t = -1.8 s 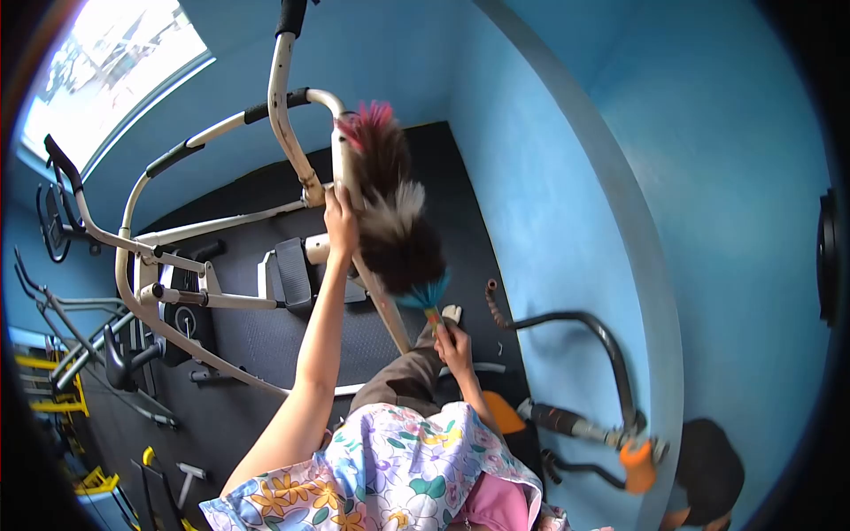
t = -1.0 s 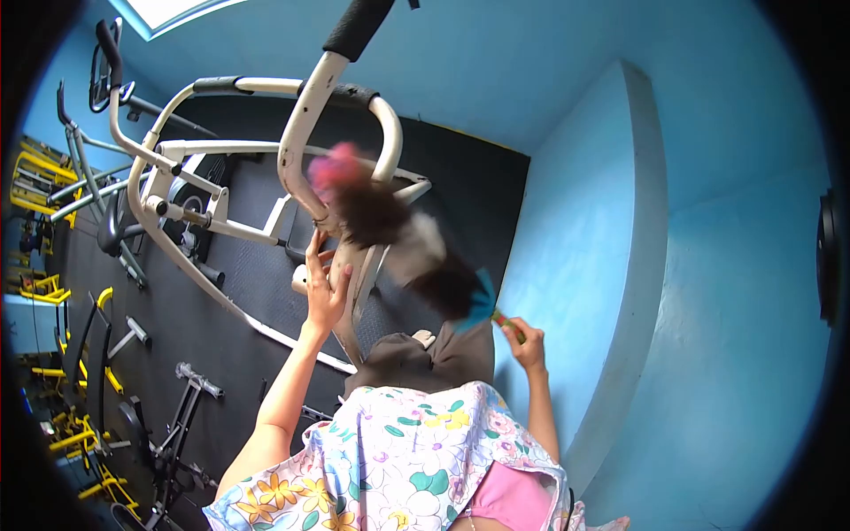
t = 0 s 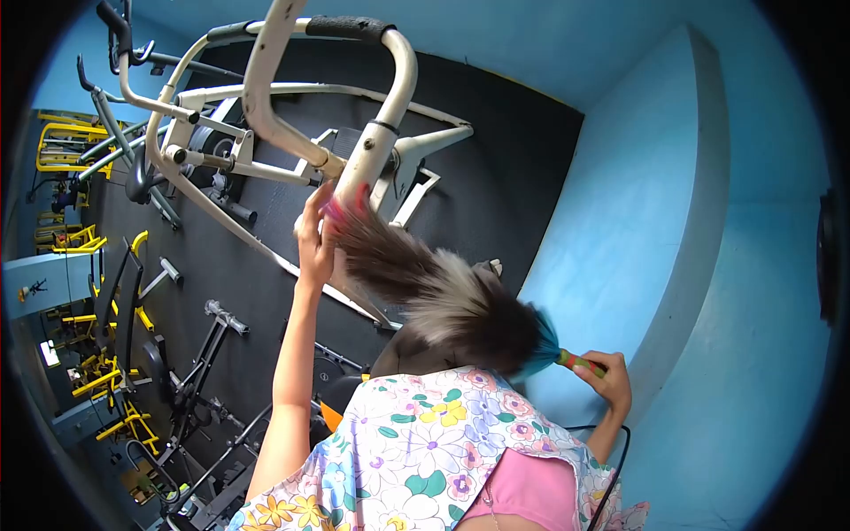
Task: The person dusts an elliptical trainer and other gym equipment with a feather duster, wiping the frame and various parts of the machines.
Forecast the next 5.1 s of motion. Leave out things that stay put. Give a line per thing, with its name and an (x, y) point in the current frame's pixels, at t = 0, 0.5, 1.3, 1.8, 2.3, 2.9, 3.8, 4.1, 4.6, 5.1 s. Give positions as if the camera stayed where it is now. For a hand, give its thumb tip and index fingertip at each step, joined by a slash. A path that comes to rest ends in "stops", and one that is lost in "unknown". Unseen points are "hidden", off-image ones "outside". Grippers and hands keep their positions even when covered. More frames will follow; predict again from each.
feather duster with pink tip: (458, 305) (463, 262) (420, 304) (441, 345) (455, 322) (482, 214) (473, 170) (468, 172) (463, 206) (486, 198)
left hand: (332, 217)/(329, 187) (319, 220)/(332, 189) (322, 214)/(332, 204) (323, 214)/(334, 205) (323, 217)/(328, 204) (403, 152)/(379, 116) (412, 119)/(392, 91) stops
right hand: (577, 367)/(581, 365) (559, 344)/(564, 350) (523, 367)/(532, 363) (542, 393)/(551, 391) (555, 384)/(564, 381) (540, 322)/(532, 337) (555, 229)/(555, 237) (555, 235)/(557, 240) (552, 266)/(552, 272) (549, 284)/(551, 294)

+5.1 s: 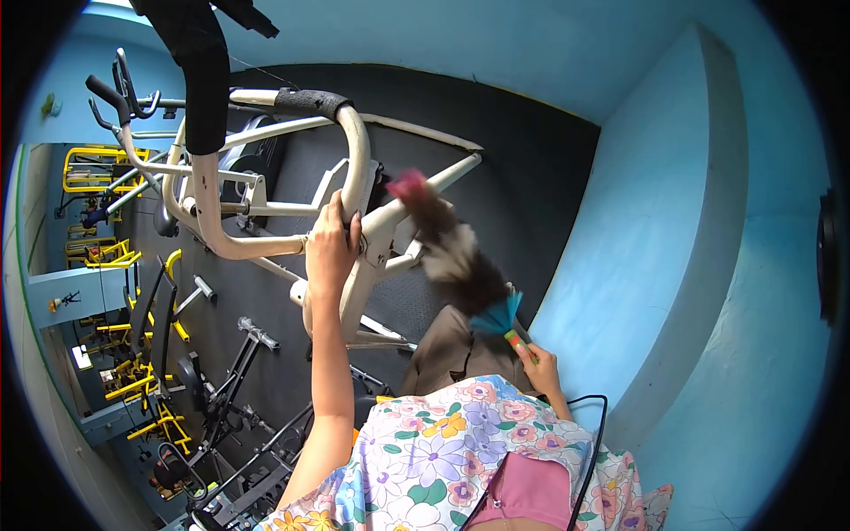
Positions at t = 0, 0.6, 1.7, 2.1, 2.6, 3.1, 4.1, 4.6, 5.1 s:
feather duster with pink tip: (461, 263) (463, 224) (446, 211) (461, 200) (492, 204) (463, 230) (477, 199) (481, 194) (495, 164)
left hand: (356, 216)/(336, 191) (366, 226)/(294, 183) (362, 228)/(283, 186) (363, 231)/(285, 184) (364, 219)/(331, 178) (362, 211)/(348, 175) (430, 183)/(421, 159) (442, 183)/(423, 181) (434, 196)/(423, 179)
right hand: (518, 350)/(524, 356) (540, 336)/(547, 337) (531, 322)/(542, 318) (540, 315)/(549, 315) (537, 308)/(538, 319) (504, 306)/(506, 314) (509, 252)/(513, 263) (521, 236)/(527, 249) (529, 202)/(535, 214)

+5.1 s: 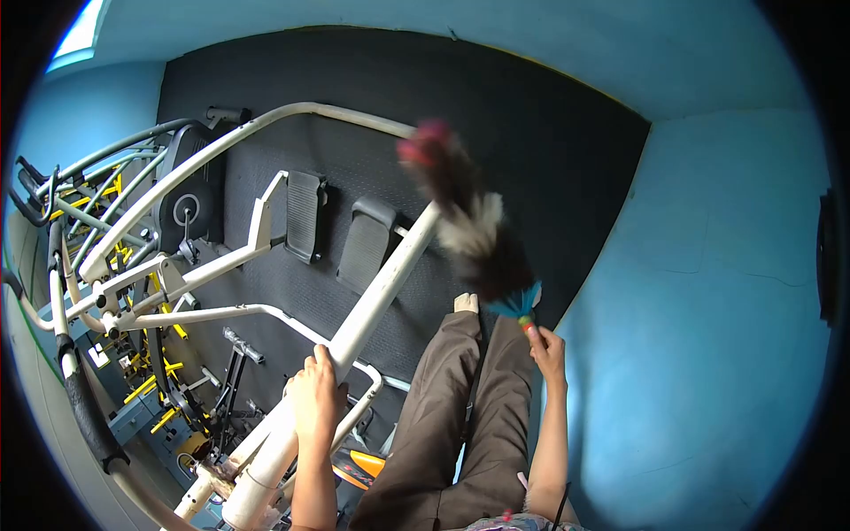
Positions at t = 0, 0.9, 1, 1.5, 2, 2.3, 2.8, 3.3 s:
feather duster with pink tip: (478, 236) (464, 224) (448, 255) (455, 242) (429, 208) (326, 163) (118, 359) (68, 350)
left hand: (344, 385)/(321, 359) (365, 331)/(354, 312) (367, 331)/(354, 311) (356, 319)/(350, 310) (358, 317)/(352, 311) (359, 330)/(343, 316) (117, 491)/(123, 491) (107, 488)/(128, 488)
right hand: (528, 331)/(536, 343) (522, 312)/(528, 329) (522, 319)/(535, 331) (540, 315)/(563, 329) (526, 245)/(558, 269) (473, 141)/(518, 159) (102, 87)/(137, 60) unknown

